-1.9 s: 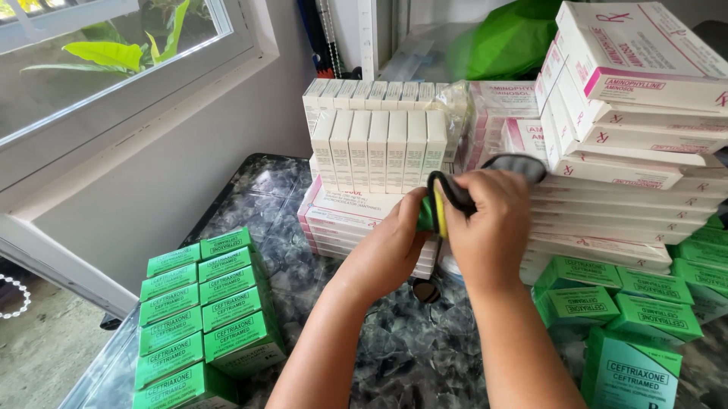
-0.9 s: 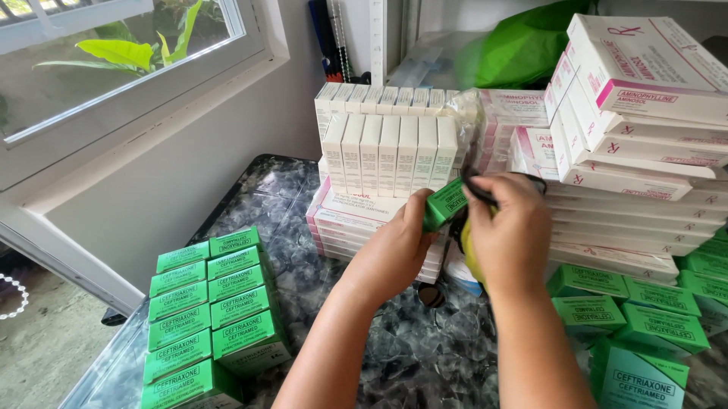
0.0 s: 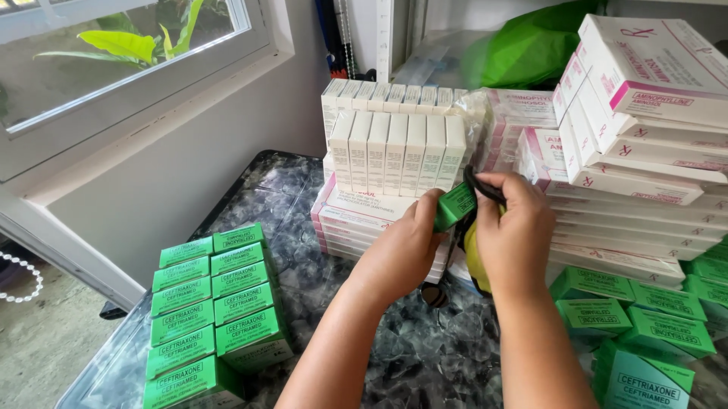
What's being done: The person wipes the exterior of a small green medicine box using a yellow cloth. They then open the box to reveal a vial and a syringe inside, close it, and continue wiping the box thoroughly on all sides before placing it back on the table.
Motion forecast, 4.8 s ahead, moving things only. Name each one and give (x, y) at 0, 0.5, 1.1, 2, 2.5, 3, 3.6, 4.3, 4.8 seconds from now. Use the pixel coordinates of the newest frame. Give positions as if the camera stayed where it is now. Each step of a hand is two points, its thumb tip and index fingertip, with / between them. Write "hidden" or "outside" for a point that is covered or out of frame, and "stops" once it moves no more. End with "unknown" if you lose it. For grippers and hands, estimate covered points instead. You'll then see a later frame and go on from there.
green Ceftriaxone medicine box: (454, 207) (449, 207) (436, 210) (449, 173) (469, 192) (434, 180) (435, 186) stops
yellow and grey cloth: (478, 225) (473, 228) (459, 237) (475, 219) (525, 251) (500, 233) (484, 236) (488, 245) (487, 242)
left hand: (436, 237)/(432, 194) (434, 236)/(427, 196) (437, 234)/(430, 192) (445, 225)/(426, 170) (445, 207)/(424, 155) (406, 187)/(389, 153) (405, 180)/(410, 155) (406, 187)/(412, 170) (405, 189)/(415, 173)
right hand: (479, 188)/(482, 179) (471, 188)/(476, 179) (460, 188)/(458, 169) (483, 193)/(497, 166) (510, 258)/(546, 213) (533, 189)/(536, 172) (467, 228)/(505, 196) (487, 199)/(475, 162) (498, 192)/(474, 165)

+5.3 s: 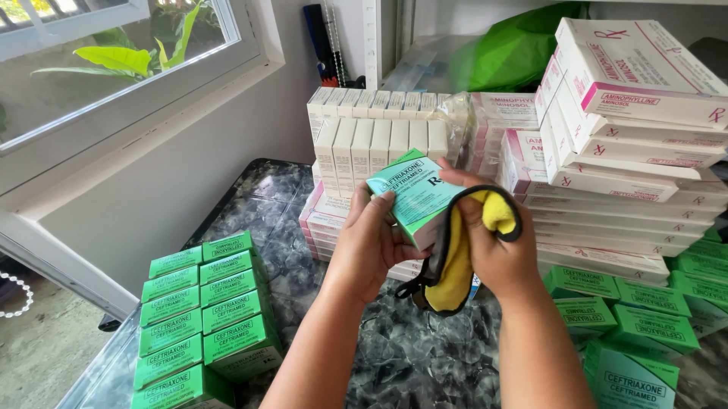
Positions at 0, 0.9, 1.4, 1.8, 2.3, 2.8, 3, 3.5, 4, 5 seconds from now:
green Ceftriaxone medicine box: (414, 195) (431, 229) (430, 232) (425, 242) (443, 243) (448, 243) (448, 241) (441, 240) (442, 240) (434, 219)
yellow and grey cloth: (463, 247) (468, 279) (477, 262) (433, 197) (470, 213) (472, 217) (475, 211) (467, 211) (471, 211) (462, 205)
left hand: (385, 194)/(393, 179) (434, 234)/(421, 185) (426, 242)/(415, 194) (437, 243)/(418, 199) (452, 250)/(441, 192) (458, 259)/(438, 185) (456, 258)/(436, 184) (449, 252)/(431, 189) (450, 253)/(436, 196) (436, 236)/(430, 183)
right hand: (457, 201)/(444, 176) (441, 197)/(440, 174) (476, 191)/(478, 182) (428, 206)/(420, 169) (442, 199)/(461, 186) (448, 198)/(462, 182) (456, 196)/(478, 194) (439, 194)/(469, 188) (439, 193)/(475, 187) (430, 205)/(472, 187)

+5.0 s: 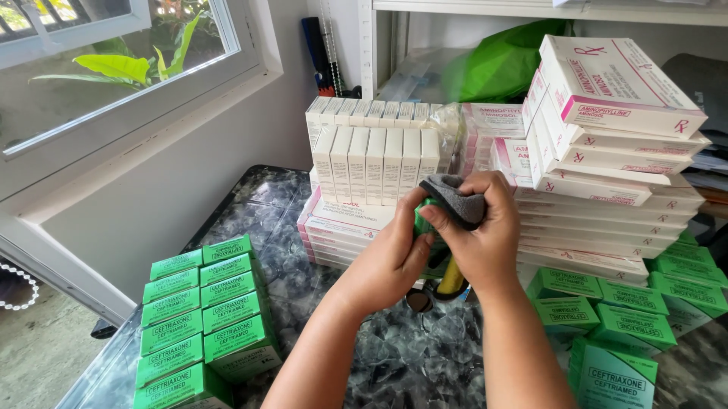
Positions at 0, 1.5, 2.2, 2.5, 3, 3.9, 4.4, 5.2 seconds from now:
green Ceftriaxone medicine box: (427, 224) (412, 213) (396, 239) (401, 220) (395, 214) (394, 221) (401, 222) (388, 230)
yellow and grey cloth: (453, 210) (436, 217) (411, 194) (431, 186) (416, 186) (409, 190) (434, 183) (407, 190)
left hand: (429, 240)/(423, 190) (418, 215)/(396, 175) (388, 225)/(410, 178) (398, 224)/(419, 183) (388, 214)/(415, 209) (388, 220)/(408, 184) (393, 226)/(412, 171) (380, 223)/(410, 210)
right hand: (423, 210)/(462, 194) (453, 209)/(455, 163) (424, 237)/(432, 163) (436, 214)/(454, 164) (413, 213)/(436, 165) (417, 233)/(424, 163) (419, 214)/(425, 173) (400, 241)/(400, 173)

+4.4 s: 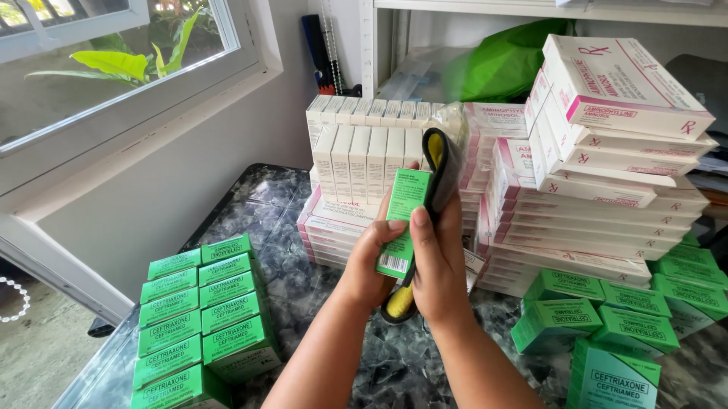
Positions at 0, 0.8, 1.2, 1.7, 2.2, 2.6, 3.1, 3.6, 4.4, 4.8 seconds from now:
green Ceftriaxone medicine box: (404, 222) (390, 229) (429, 224) (440, 221) (395, 185) (407, 203) (410, 207) (397, 211) (393, 197) (386, 195)
yellow and grey cloth: (438, 182) (411, 189) (445, 190) (485, 230) (412, 214) (463, 236) (431, 232) (424, 239) (436, 236) (429, 227)
left hand: (396, 225)/(415, 170) (382, 222)/(412, 209) (437, 264)/(414, 174) (432, 257)/(419, 181) (410, 229)/(384, 173) (406, 224)/(383, 176) (395, 220)/(395, 184) (400, 226)/(407, 195) (390, 219)/(369, 180) (375, 222)/(377, 194)
right hand: (422, 213)/(428, 171) (405, 240)/(404, 172) (449, 191)/(435, 172) (523, 182)/(510, 170) (414, 218)/(416, 198) (470, 222)/(455, 184) (420, 236)/(428, 196) (405, 242)/(437, 214) (431, 212)/(439, 214) (426, 213)/(428, 208)

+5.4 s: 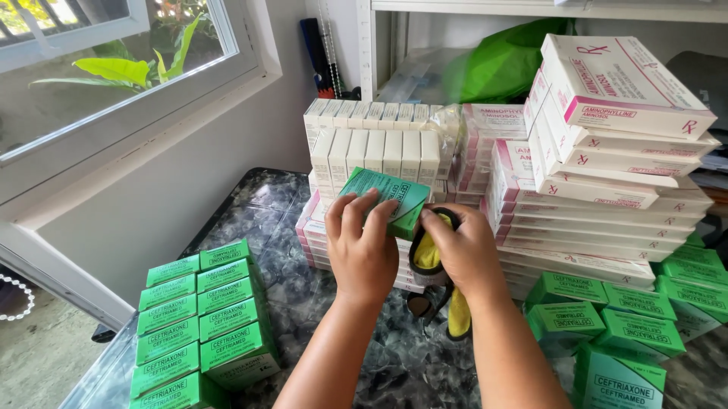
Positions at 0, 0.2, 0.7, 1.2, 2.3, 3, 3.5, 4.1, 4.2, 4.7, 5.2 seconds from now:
green Ceftriaxone medicine box: (386, 201) (377, 202) stops
yellow and grey cloth: (435, 256) (427, 261) (425, 269) stops
left hand: (381, 226)/(390, 200) (380, 226)/(388, 201) (372, 231)/(379, 205) (370, 233)/(376, 208) (388, 219)/(369, 207) (388, 218)/(370, 206) (387, 221)/(371, 206) (389, 219)/(370, 207) (390, 220)/(370, 207) (375, 230)/(374, 208) (369, 232)/(378, 208)
right hand: (424, 215)/(420, 216) (419, 214)/(409, 212) (415, 212)/(402, 209) (409, 216)/(400, 215) (404, 218)/(395, 220) (406, 220)/(398, 218) (406, 220)/(399, 221) (405, 223)/(398, 220) (404, 224)/(398, 219) (408, 222)/(400, 220) (419, 217)/(411, 221)

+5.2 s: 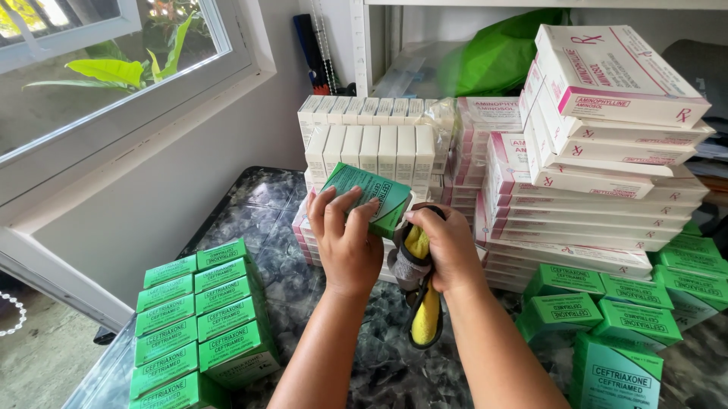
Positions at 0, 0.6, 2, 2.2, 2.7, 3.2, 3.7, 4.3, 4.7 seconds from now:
green Ceftriaxone medicine box: (367, 199) (355, 199) (321, 203) (324, 202) (317, 202) (321, 197) (340, 191) (345, 194) (338, 194)
yellow and grey cloth: (416, 266) (427, 269) (429, 251) (425, 254) (475, 301) (413, 271) (444, 249) (429, 258) (412, 277)
folded white paper leaflet: hidden hidden (378, 219) (381, 220) (383, 215) (404, 209) stops
left hand: (365, 228)/(373, 204) (353, 223)/(360, 200) (325, 219)/(331, 203) (322, 222)/(334, 202) (321, 224)/(325, 200) (319, 211)/(305, 187) (334, 214)/(316, 181) (375, 218)/(301, 174) (355, 217)/(298, 173)
right hand: (414, 211)/(407, 216) (430, 203)/(417, 211) (422, 217)/(440, 207) (415, 218)/(441, 209) (402, 241)/(364, 221) (415, 233)/(418, 213) (431, 219)/(446, 199) (425, 233)/(425, 204) (409, 241)/(394, 214)

